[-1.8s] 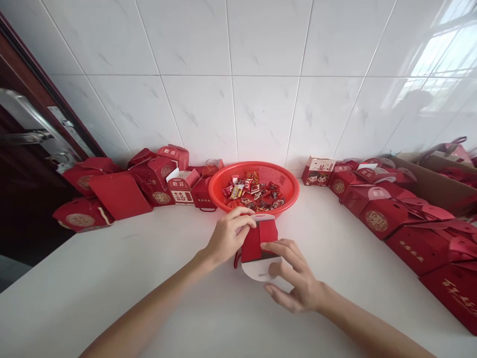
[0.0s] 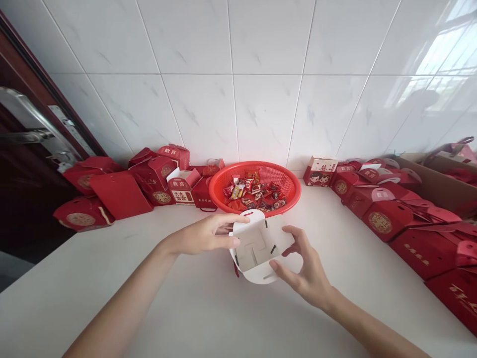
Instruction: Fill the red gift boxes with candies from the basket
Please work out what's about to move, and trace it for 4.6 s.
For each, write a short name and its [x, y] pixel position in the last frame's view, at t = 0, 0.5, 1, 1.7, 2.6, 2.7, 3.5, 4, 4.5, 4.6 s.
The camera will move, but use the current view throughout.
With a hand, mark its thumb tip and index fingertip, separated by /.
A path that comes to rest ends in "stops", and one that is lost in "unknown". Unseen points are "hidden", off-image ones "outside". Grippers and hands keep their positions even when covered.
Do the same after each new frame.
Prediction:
red gift box with rope handles: [256, 249] [249, 256] [245, 265] [245, 252] stops
left hand: [242, 242]/[253, 222] [236, 244]/[248, 226] [216, 271]/[239, 236] [221, 260]/[234, 231] [245, 205]/[245, 195] [243, 217]/[251, 199] [252, 186]/[258, 183] [259, 213]/[268, 211] [252, 185]/[257, 183] [252, 184]/[257, 182]
right hand: [273, 257]/[282, 232] [267, 267]/[274, 234] [263, 276]/[272, 240] [265, 260]/[271, 222] [280, 233]/[276, 231] [279, 234]/[274, 232] [278, 240]/[273, 236] stops

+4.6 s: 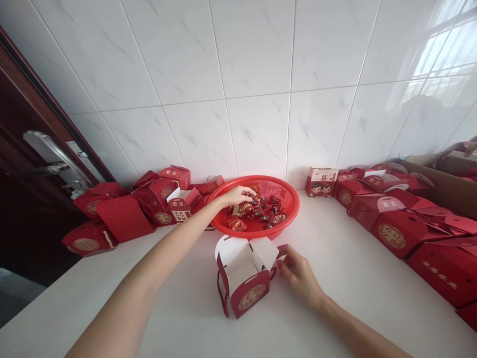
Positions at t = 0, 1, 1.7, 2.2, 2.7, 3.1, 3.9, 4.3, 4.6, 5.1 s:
small red and black candy: hidden [306, 240] [301, 237] [303, 242] [308, 241] [305, 237] [304, 237] [306, 231] [313, 235] [319, 234]
red and white candy packet: hidden hidden hidden hidden hidden hidden hidden [283, 223] [296, 230] [299, 224]
left hand: [251, 200]/[256, 198] [304, 242]/[308, 236] [260, 206]/[262, 206] [244, 221]/[247, 210] [244, 207]/[249, 200] [249, 214]/[258, 210] [245, 189]/[245, 189] [289, 219]/[288, 210] [309, 222]/[307, 218] [262, 233]/[270, 215]
right hand: [280, 261]/[275, 258] [303, 240]/[302, 243] [302, 240]/[307, 244] [298, 240]/[301, 248] [298, 243]/[303, 246] [298, 238]/[296, 238] [298, 237]/[295, 239] [303, 234]/[293, 229] [304, 235]/[294, 227] [305, 231]/[302, 234]

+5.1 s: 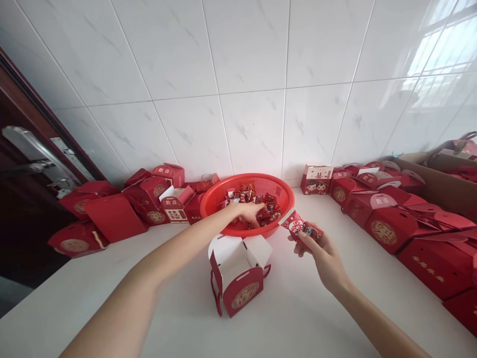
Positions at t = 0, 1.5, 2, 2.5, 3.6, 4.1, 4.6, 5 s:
orange-red candy with gold lettering: hidden hidden hidden hidden hidden hidden [298, 240] [293, 229]
left hand: [257, 232]/[265, 214] [252, 210]/[255, 209] [255, 233]/[260, 229] [255, 208]/[267, 199] [248, 238]/[253, 228] [274, 194]/[280, 189] [289, 228]/[297, 232] [263, 198]/[268, 199]

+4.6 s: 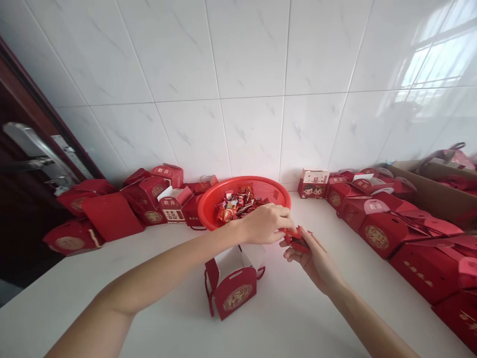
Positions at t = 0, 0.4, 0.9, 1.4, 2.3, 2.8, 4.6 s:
red and white candy packet: [289, 233] [287, 221] stops
orange-red candy with gold lettering: [294, 242] [289, 231] [288, 233] stops
left hand: [284, 230]/[292, 234] [260, 200]/[265, 201] [238, 213]/[236, 210] [235, 194]/[231, 196] [233, 190]/[230, 191] [237, 203]/[236, 202] unknown

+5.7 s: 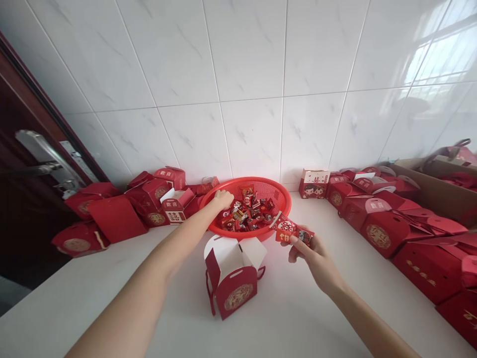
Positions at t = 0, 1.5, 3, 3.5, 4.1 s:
red gift box with rope handles: [233, 277] [233, 277] [231, 289] [230, 286] [237, 289]
small red and black candy: [305, 236] [253, 201] [248, 236] [248, 250] hidden
red and white candy packet: [285, 225] [228, 189] [223, 245] [223, 263] [231, 281]
orange-red candy with gold lettering: [284, 238] [235, 202] [233, 258] [237, 266] hidden
cream and red candy packet: hidden [222, 215] [216, 289] [216, 289] hidden
left hand: [238, 202]/[237, 197] [226, 218]/[229, 209] [203, 294]/[217, 268] [199, 297]/[226, 255] [211, 303]/[237, 267]
right hand: [291, 233]/[288, 230] [238, 200]/[240, 202] [233, 251]/[233, 241] [227, 269]/[226, 263] [241, 279]/[235, 290]

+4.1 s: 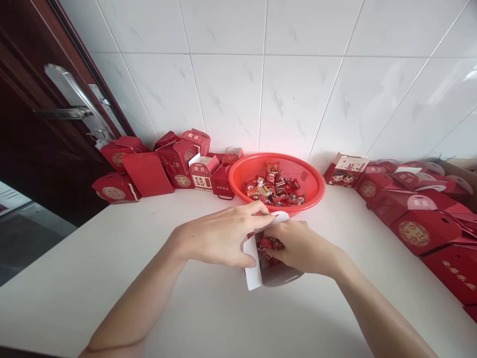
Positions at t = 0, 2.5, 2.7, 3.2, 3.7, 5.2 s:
red gift box with rope handles: [273, 255] [282, 252] [280, 248] [280, 249] [280, 246] [277, 250]
red and white candy packet: [265, 247] [276, 249] [280, 250] [275, 252] [273, 248] hidden
left hand: [254, 262]/[277, 236] [261, 250]/[294, 216] [258, 248]/[293, 217] [258, 248]/[295, 218] [257, 244]/[280, 230] [261, 249]/[280, 228]
right hand: [275, 247]/[268, 255] [286, 247]/[284, 258] [296, 247]/[293, 257] [285, 251]/[279, 260] [282, 233]/[282, 231] [280, 261]/[283, 257]

